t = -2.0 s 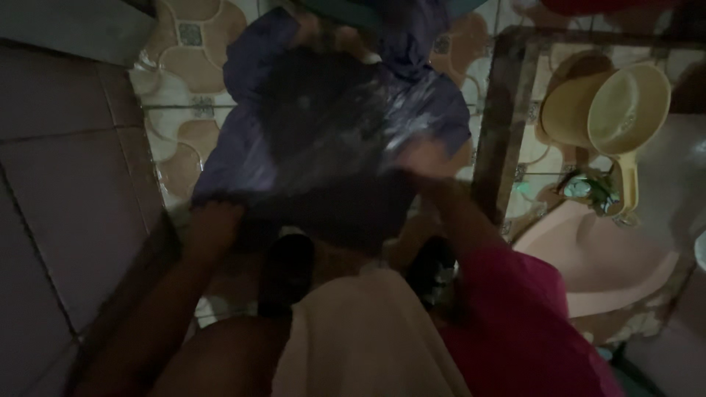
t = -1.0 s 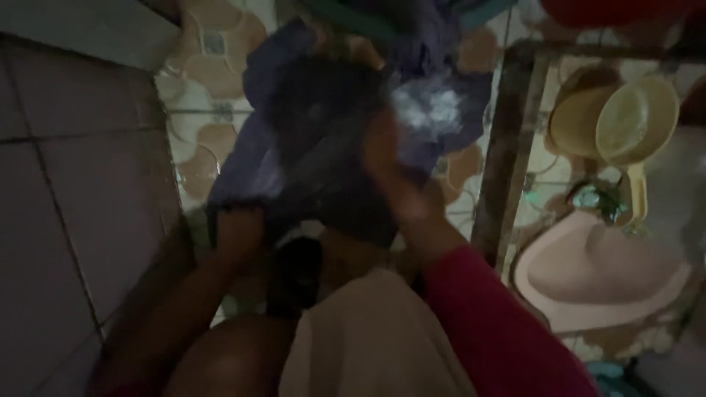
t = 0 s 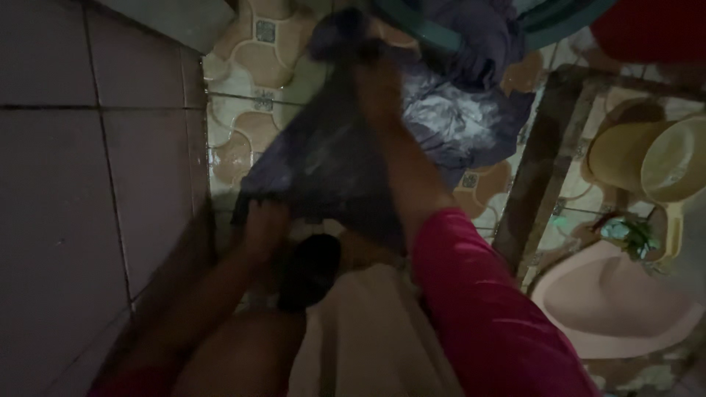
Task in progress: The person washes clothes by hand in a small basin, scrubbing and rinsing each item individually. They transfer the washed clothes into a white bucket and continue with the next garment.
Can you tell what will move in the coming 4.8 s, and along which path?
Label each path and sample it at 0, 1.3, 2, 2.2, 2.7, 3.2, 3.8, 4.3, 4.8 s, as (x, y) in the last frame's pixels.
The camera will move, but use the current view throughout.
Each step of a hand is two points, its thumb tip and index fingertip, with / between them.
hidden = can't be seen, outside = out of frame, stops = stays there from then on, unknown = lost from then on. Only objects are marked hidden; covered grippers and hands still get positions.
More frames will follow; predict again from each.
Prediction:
purple shirt: (353, 143) (388, 135) (379, 125) (378, 116) (571, 198) outside outside (689, 385) (611, 385)
small black scrub brush: (370, 52) (486, 111) (470, 129) (465, 134) (485, 225) outside stops
left hand: (283, 220)/(280, 220) (275, 212)/(269, 211) (266, 212)/(264, 212) (272, 195)/(271, 194) (579, 295)/(612, 274) unknown
right hand: (357, 74)/(351, 84) (446, 111)/(451, 110) (404, 148)/(411, 140) (483, 127)/(481, 143) (464, 191)/(622, 174) outside outside outside outside

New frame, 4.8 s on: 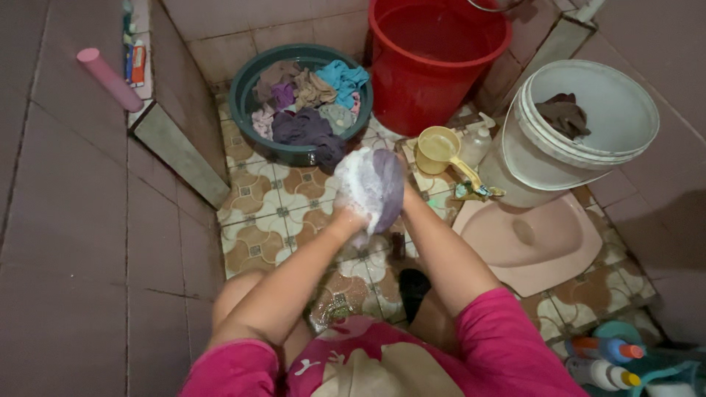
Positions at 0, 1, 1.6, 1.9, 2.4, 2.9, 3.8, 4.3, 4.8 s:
purple shirt: (372, 190) (365, 176) (380, 182) (382, 181) (385, 198) (371, 191) (471, 114) (577, 131) (577, 131)
left hand: (384, 188)/(374, 166) (340, 153)/(375, 148) (352, 162)/(386, 165) (362, 184)/(391, 184) (389, 224)/(392, 222) (384, 209)/(364, 196) (392, 174)/(356, 130) (378, 165)/(372, 147) (301, 181)/(300, 175)
right hand: (368, 155)/(361, 148) (404, 152)/(367, 146) (400, 154)/(393, 139) (397, 151)/(399, 139) (371, 173)/(377, 152) (362, 169)/(373, 164) (513, 123)/(500, 115) (480, 126)/(486, 110) (348, 216)/(341, 198)

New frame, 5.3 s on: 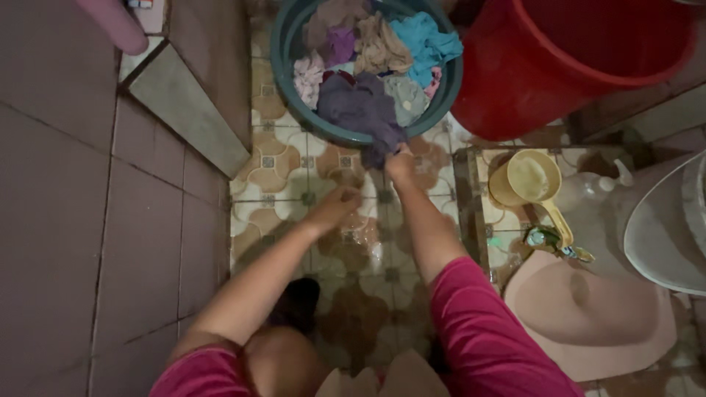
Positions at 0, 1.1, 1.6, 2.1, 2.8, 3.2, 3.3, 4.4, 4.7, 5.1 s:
dark purple pants: (362, 110) (440, 209) (471, 324) (491, 323) (429, 332) (480, 339) (486, 332) (446, 320) (436, 305) (432, 282)
left hand: (359, 203)/(360, 198) (425, 173)/(439, 148) (457, 310)/(461, 293) (447, 234)/(445, 219) (434, 220)/(434, 227) (469, 270)/(469, 261) (453, 261)/(455, 250) (412, 253)/(400, 245) (379, 200)/(378, 198) (369, 177)/(364, 176)
right hand: (386, 151)/(397, 141) (478, 257)/(477, 232) (470, 230)/(467, 196) (492, 267)/(497, 228) (448, 259)/(462, 221) (534, 250)/(539, 225) (551, 254)/(557, 228) (529, 247)/(511, 235) (515, 256)/(512, 223) (506, 258)/(520, 222)

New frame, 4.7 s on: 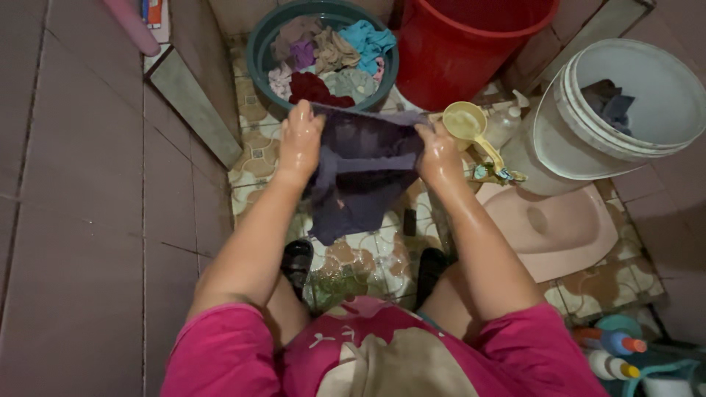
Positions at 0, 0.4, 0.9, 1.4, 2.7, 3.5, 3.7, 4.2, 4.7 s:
dark purple pants: (362, 171) (361, 164) (369, 169) (383, 162) (391, 57) outside (364, 112) (380, 110) (353, 172)
left hand: (318, 122)/(317, 121) (312, 116)/(311, 120) (309, 124)/(317, 123) (303, 116)/(317, 96) outside outside (284, 132)/(278, 120) (311, 104)/(307, 80) (294, 199)/(296, 187)
right hand: (428, 150)/(418, 124) (421, 151)/(421, 119) (438, 152)/(431, 126) (481, 133)/(468, 126) (525, 19)/outside outside (447, 138)/(441, 112) (467, 108)/(472, 93) (402, 206)/(396, 192)

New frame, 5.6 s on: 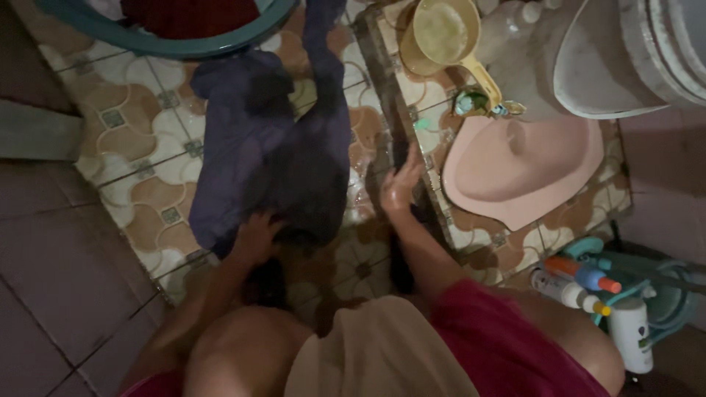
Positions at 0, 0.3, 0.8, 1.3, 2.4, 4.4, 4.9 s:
dark purple pants: (274, 160) (275, 156) (276, 156) (271, 156) (281, 174) (278, 184) (277, 185)
small black scrub brush: hidden (435, 123) (450, 121) (431, 27) hidden hidden (309, 96)
left hand: (278, 246)/(285, 220) (278, 248)/(284, 222) (278, 244)/(280, 221) (274, 216)/(275, 198) (275, 260)/(283, 242) (264, 261)/(264, 256) (255, 263)/(245, 246)
right hand: (393, 168)/(415, 142) (424, 134)/(450, 111) (463, 119)/(453, 111) (435, 27)/(432, 17) (324, 146)/(330, 153) (290, 119)/(293, 112) (298, 110)/(306, 106)

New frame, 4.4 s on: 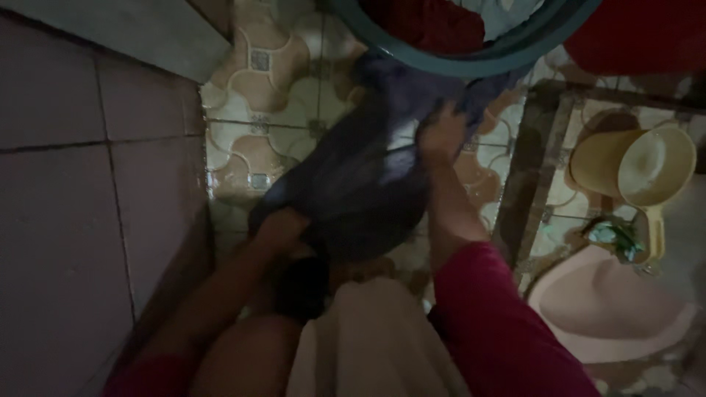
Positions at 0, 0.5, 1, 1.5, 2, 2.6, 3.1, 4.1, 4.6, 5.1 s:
dark purple pants: (364, 171) (363, 173) (361, 175) (366, 174) (368, 167) (360, 168) (354, 167) (358, 156) (359, 151) (362, 138)
small black scrub brush: hidden (455, 109) (431, 136) (410, 160) (390, 182) (482, 113) (437, 93) (405, 144) (443, 164) (485, 186)
left hand: (306, 232)/(306, 225) (297, 229)/(295, 205) (294, 227)/(294, 219) (284, 223)/(285, 218) (332, 245)/(336, 199) (292, 230)/(290, 230) (283, 227)/(281, 224) (392, 189)/(378, 148) (386, 177)/(381, 144) (387, 135)/(375, 125)
right hand: (420, 118)/(427, 112) (435, 116)/(444, 114) (395, 121)/(401, 117) (412, 153)/(413, 154) (413, 170)/(414, 167) (460, 127)/(463, 125) (415, 115)/(421, 113) (414, 150)/(419, 150) (454, 109)/(461, 103) (473, 183)/(505, 179)

